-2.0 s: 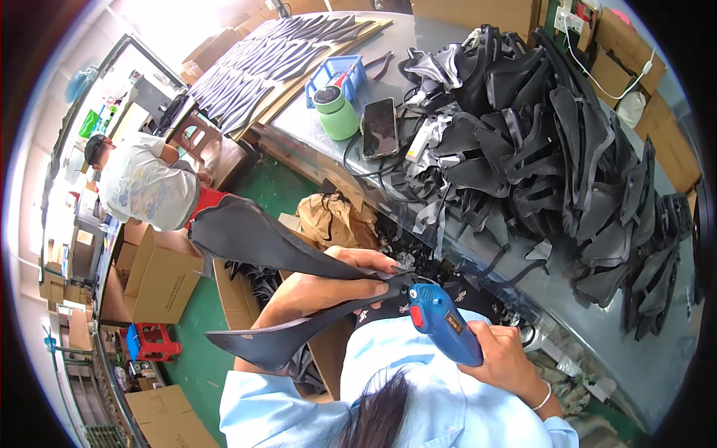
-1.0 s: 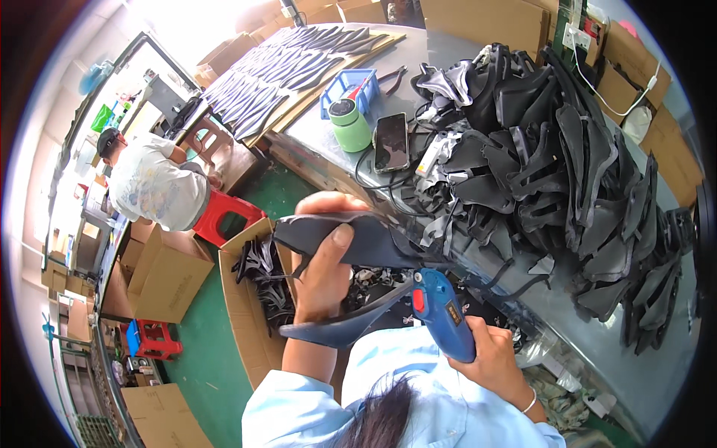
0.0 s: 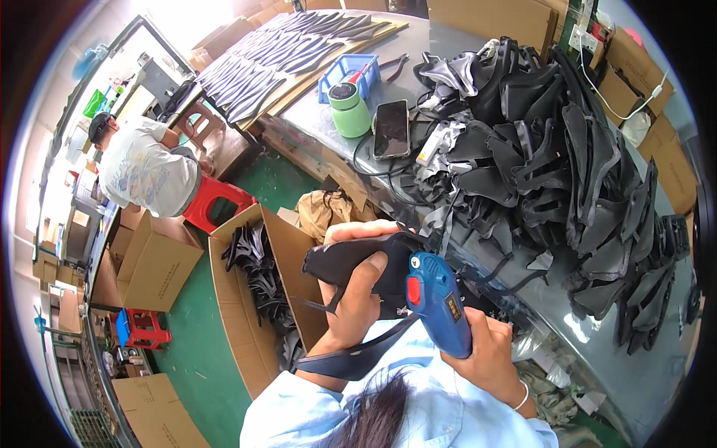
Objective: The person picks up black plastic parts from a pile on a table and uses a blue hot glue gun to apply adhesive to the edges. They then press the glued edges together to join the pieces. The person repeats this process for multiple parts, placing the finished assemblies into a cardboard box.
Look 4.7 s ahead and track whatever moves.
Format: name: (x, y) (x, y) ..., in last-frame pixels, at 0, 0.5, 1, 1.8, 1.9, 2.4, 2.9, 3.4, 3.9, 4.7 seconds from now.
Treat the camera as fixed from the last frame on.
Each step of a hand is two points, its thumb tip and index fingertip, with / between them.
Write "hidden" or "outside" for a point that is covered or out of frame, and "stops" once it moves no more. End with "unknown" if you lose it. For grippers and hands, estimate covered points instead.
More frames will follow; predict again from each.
blue handheld power tool with red button: (438, 305) (432, 311) (477, 254) (455, 292) (452, 294) (461, 301) (446, 306) (468, 288) (451, 292) (536, 295)
black V-shaped saddle part: (364, 267) (380, 267) (414, 335) (350, 244) (349, 247) (340, 230) (331, 220) (262, 288) hidden hidden
left hand: (382, 260)/(374, 229) (406, 275)/(415, 245) (449, 332)/(469, 290) (341, 262)/(362, 233) (344, 264)/(364, 236) (348, 245)/(359, 221) (382, 261)/(387, 234) (257, 298)/(260, 296) (337, 282)/(341, 283) (516, 247)/(517, 229)
right hand: (441, 350)/(459, 312) (440, 355)/(456, 319) (456, 315)/(483, 275) (439, 339)/(470, 305) (437, 341)/(468, 305) (455, 346)/(478, 309) (450, 350)/(468, 314) (460, 330)/(477, 304) (445, 336)/(467, 305) (500, 323)/(529, 306)

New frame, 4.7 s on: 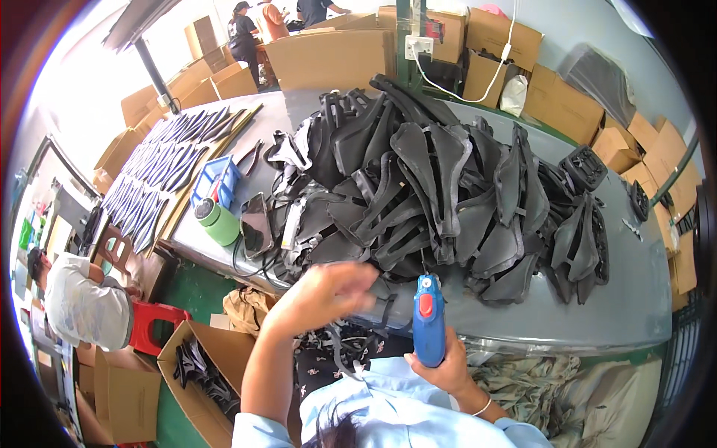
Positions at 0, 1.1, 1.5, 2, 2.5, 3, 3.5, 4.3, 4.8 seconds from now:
blue handheld power tool with red button: (429, 320) (414, 269) (391, 294) (387, 301) (387, 302) (382, 327) (341, 364) (340, 376) (332, 378)
black V-shaped saddle part: (434, 168) (369, 249) (346, 265) (366, 259) (358, 268) (318, 313) (269, 329) (265, 342) (279, 340)
left hand: (372, 298)/(373, 279) (369, 294)/(366, 303) (375, 348)/(360, 343) (351, 336)/(354, 335) (357, 334)/(355, 336) (275, 307)/(307, 292) (263, 395)/(281, 323) (262, 412)/(280, 335) (276, 411)/(299, 338)
right hand: (405, 360)/(426, 333) (398, 315)/(421, 289) (379, 335)/(399, 308) (372, 341)/(389, 318) (375, 342)/(391, 322) (379, 364)/(392, 337) (346, 403)/(359, 367) (349, 417)/(358, 381) (344, 418)/(352, 381)

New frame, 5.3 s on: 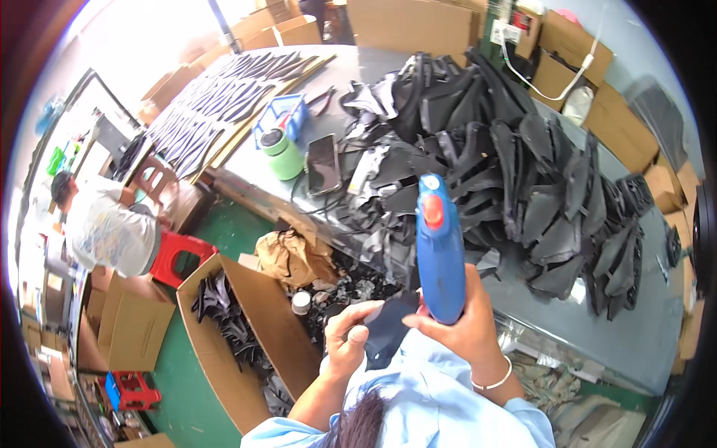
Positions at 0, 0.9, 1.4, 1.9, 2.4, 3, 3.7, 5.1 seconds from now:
blue handheld power tool with red button: (440, 249) (407, 308) (392, 320) (399, 319) (397, 320) (395, 322) (385, 333) (395, 323)
black V-shaped saddle part: (389, 327) (292, 312) (290, 326) (254, 304) (257, 314) (247, 307) (298, 284) (294, 329)
left hand: (360, 332)/(374, 303) (288, 311)/(304, 251) (299, 320)/(313, 264) (309, 283)/(322, 255) (307, 283)/(302, 254) (337, 288)/(335, 266) (368, 299)/(370, 280) (320, 287)/(312, 259)
right hand: (409, 319)/(437, 273) (398, 360)/(423, 319) (392, 366)/(411, 327) (404, 362)/(422, 322) (408, 360)/(419, 321) (402, 364)/(416, 324) (391, 382)/(404, 341) (402, 370)/(417, 328)

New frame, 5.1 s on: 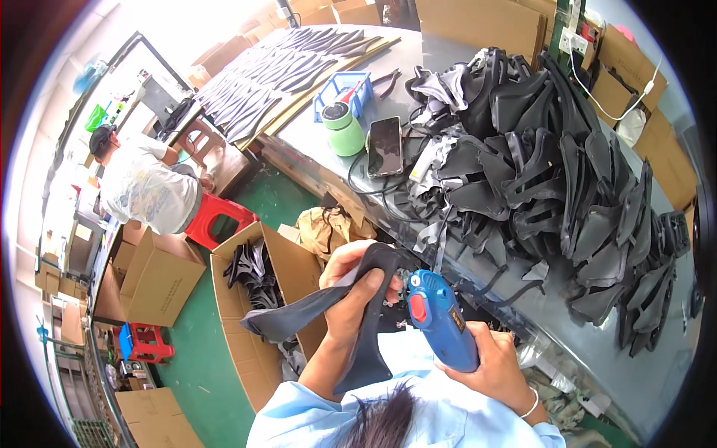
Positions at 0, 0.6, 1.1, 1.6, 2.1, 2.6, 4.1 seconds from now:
blue handheld power tool with red button: (441, 320) (449, 323) (442, 337) (433, 338) (435, 327) (431, 330) (468, 274)
black V-shaped saddle part: (342, 314) (311, 305) (300, 276) (309, 283) (335, 277) (345, 301) (402, 361)
left hand: (377, 273)/(372, 243) (395, 286)/(398, 266) (387, 306)/(398, 289) (403, 307)/(418, 282) (345, 272)/(330, 228) (366, 290)/(345, 259) (431, 371)/(453, 330)
right hand: (438, 369)/(463, 329) (446, 368)/(467, 332) (458, 368)/(467, 343) (446, 372)/(457, 345) (441, 365)/(454, 335) (428, 375)/(450, 340) (443, 338)/(472, 295)

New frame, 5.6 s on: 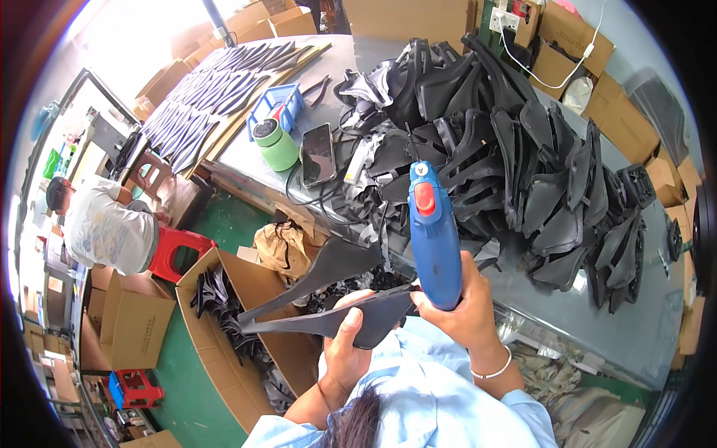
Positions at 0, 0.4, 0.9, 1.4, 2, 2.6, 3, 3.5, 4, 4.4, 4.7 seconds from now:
blue handheld power tool with red button: (434, 236) (438, 234) (430, 237) (432, 237) (379, 311) (391, 320) (383, 324) (408, 307) (398, 309) (461, 291) (483, 286)
black V-shaped saddle part: (338, 302) (341, 306) (330, 314) (324, 301) (267, 305) (258, 286) (247, 279) (224, 353) hidden hidden hidden
black V-shaped saddle part: (510, 159) (510, 159) (510, 159) (510, 159) (510, 159) (510, 159) (510, 159) (510, 159) (510, 159) (510, 159) (511, 130)
left hand: (355, 313)/(369, 290) (356, 311)/(371, 289) (363, 320)/(369, 296) (323, 308)/(338, 282) (283, 319)/(280, 282) (266, 301)/(279, 266) (297, 304)/(302, 278) (223, 354)/(225, 350) (317, 284)/(321, 283) (490, 179)/(481, 177) (501, 159)/(485, 150)
right hand: (417, 298)/(436, 267) (420, 298)/(438, 265) (422, 295)/(439, 267) (406, 311)/(426, 271) (386, 355)/(401, 317) (410, 358)/(417, 320) (405, 359)/(408, 325) (414, 345)/(422, 315) (407, 346)/(417, 313) (435, 328)/(464, 307) (454, 318)/(480, 302)

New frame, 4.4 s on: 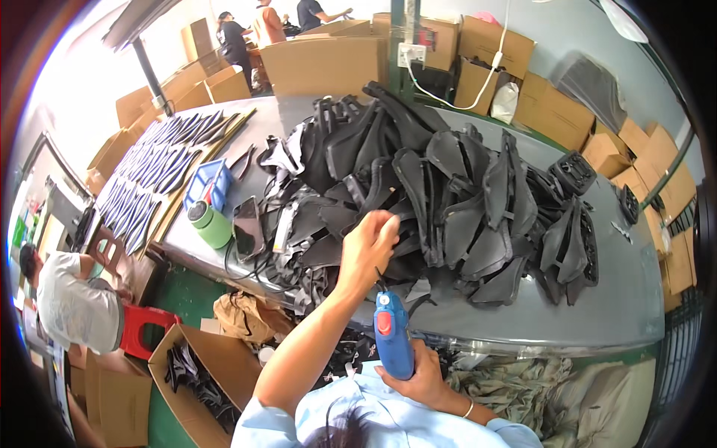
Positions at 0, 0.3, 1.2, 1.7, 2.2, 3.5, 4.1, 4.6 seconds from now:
blue handheld power tool with red button: (392, 335) (414, 324) (429, 263) (429, 261) (393, 272) (343, 289) (361, 283) (361, 279)
black V-shaped saddle part: (417, 190) (411, 169) (373, 240) (319, 292) (307, 345) (310, 385) (266, 376) (263, 388)
left hand: (396, 224)/(390, 224) (408, 200)/(392, 195) (361, 286)/(359, 262) (331, 346)/(330, 331) (260, 339)/(304, 325) (295, 361)/(305, 348) (273, 360)/(301, 332) (286, 370)/(302, 337)
right hand: (375, 373)/(399, 348) (393, 360)/(416, 340) (411, 275)/(422, 258) (396, 304)/(423, 281) (373, 327)/(393, 303) (337, 357)/(355, 311) (340, 338)/(356, 307) (329, 337)/(355, 305)

